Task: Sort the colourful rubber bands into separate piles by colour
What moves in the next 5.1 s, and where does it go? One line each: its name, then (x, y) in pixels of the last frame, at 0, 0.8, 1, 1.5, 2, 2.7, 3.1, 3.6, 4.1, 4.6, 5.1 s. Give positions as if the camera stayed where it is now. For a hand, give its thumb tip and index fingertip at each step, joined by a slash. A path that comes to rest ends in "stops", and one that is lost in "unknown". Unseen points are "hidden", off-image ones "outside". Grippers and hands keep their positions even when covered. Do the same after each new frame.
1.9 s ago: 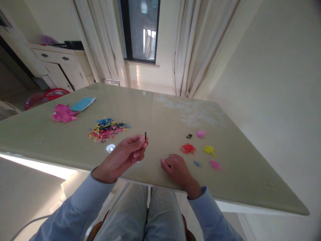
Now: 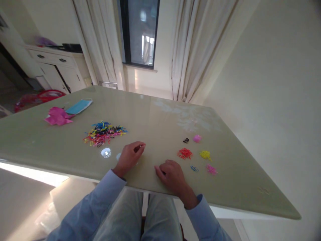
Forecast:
black rubber band: hidden hidden hidden (122, 126) (127, 127) (123, 125) (134, 124) (153, 136) (170, 140) (189, 134) (184, 140)
left hand: (145, 146)/(146, 147) (130, 152)/(133, 153) (130, 151)/(133, 152) (130, 150)/(133, 151) (130, 149)/(133, 150) (129, 149)/(132, 149) stops
right hand: (156, 167)/(162, 176) (126, 131)/(124, 126) (123, 128)/(120, 127) (123, 126)/(121, 128) (129, 126)/(128, 127) (123, 126)/(125, 125) (134, 127)/(136, 127) (153, 140)/(153, 139) (171, 144)/(172, 142) (189, 135)/(191, 136) (187, 140)/(188, 139)

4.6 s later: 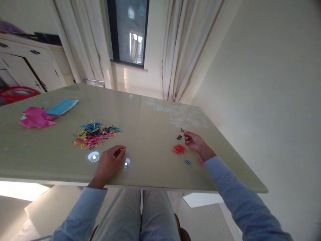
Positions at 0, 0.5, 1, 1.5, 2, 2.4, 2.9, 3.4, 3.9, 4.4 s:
black rubber band: (182, 131) (178, 137) stops
red rubber band: hidden hidden hidden hidden hidden (112, 139) (135, 152) (176, 145) hidden hidden
left hand: (125, 149)/(126, 149) (125, 149)/(126, 150) (125, 150)/(127, 150) (113, 144)/(115, 143) (101, 142)/(100, 146) (108, 143)/(106, 148) (133, 153)/(133, 159) (175, 144)/(174, 146) (171, 142)/(171, 145) (141, 151)/(143, 153)
right hand: (182, 132)/(184, 133) (180, 137)/(181, 136) (157, 155)/(155, 155) (152, 164)/(148, 165) (152, 164)/(148, 165) (151, 163)/(148, 165) (151, 164)/(148, 164) (152, 167)/(148, 168) (152, 165)/(147, 166) (152, 161)/(149, 162)

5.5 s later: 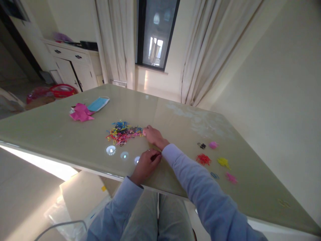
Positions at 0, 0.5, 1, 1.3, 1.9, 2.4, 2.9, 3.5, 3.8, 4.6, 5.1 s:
yellow rubber band: hidden (153, 143) (176, 145) (185, 148) (231, 160) (231, 162) hidden hidden hidden hidden hidden
yellow rubber band: hidden hidden hidden hidden hidden hidden hidden hidden hidden (142, 137) (154, 139)
left hand: (160, 155)/(162, 158) (159, 155)/(162, 156) (160, 154)/(161, 156) (161, 153)/(160, 155) (161, 154)/(158, 154) (162, 154)/(159, 155) (161, 154)/(158, 154) (152, 146)/(152, 148) (139, 137)/(138, 136) (140, 137)/(138, 141) (153, 140)/(148, 145)
right hand: (147, 135)/(144, 136) (154, 138)/(153, 141) (179, 149)/(177, 146) (188, 153)/(186, 149) (234, 163)/(232, 160) (233, 160)/(232, 159) (196, 167)/(191, 170) (185, 168)/(184, 177) stops

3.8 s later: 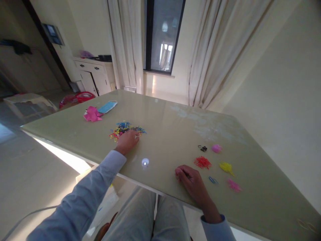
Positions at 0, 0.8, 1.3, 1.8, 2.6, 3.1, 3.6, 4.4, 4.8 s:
yellow rubber band: hidden (140, 136) (148, 138) (171, 147) (195, 153) (232, 166) hidden hidden hidden
left hand: (138, 136)/(138, 136) (139, 136)/(136, 140) (146, 138)/(142, 143) (169, 145)/(164, 153) (192, 151)/(185, 159) (228, 163)/(226, 166) (223, 160)/(221, 164) (160, 154)/(161, 154) (158, 153)/(160, 155)
right hand: (177, 168)/(179, 177) (177, 169)/(177, 177) (177, 169)/(178, 178) (177, 169)/(177, 176) (177, 170)/(176, 176) (175, 176)/(169, 174) (173, 173)/(168, 169) (176, 170)/(174, 173) (170, 159)/(168, 160)

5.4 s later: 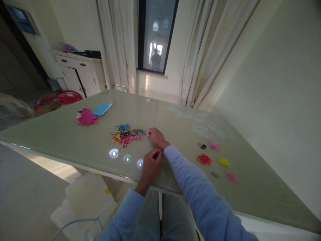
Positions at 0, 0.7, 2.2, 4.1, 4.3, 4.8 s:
blue rubber band: (145, 133) (167, 142) (221, 175) hidden hidden hidden
left hand: (162, 152)/(164, 154) (162, 151)/(163, 153) (160, 152)/(159, 151) (145, 136)/(144, 139) (145, 135)/(143, 138) (163, 142)/(161, 145)
right hand: (148, 135)/(147, 136) (168, 142)/(168, 144) (222, 177)/(222, 176) (193, 174)/(190, 175) stops

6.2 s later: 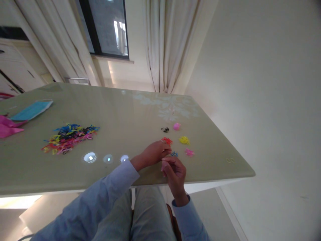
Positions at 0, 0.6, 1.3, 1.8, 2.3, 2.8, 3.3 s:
blue rubber band: hidden hidden (96, 129) (96, 128) (100, 130) (119, 149) (167, 155)
left hand: (170, 152)/(168, 158) (117, 155)/(120, 156) (113, 151)/(118, 151) (112, 149)/(117, 150) (109, 149)/(114, 150) (107, 151)/(111, 151) (107, 152)/(110, 152)
right hand: (165, 162)/(162, 161) (145, 157)/(145, 159) (101, 130)/(100, 129) (101, 128)/(100, 131) (101, 132)/(101, 134) (119, 150)/(123, 156) (167, 157)/(168, 160)

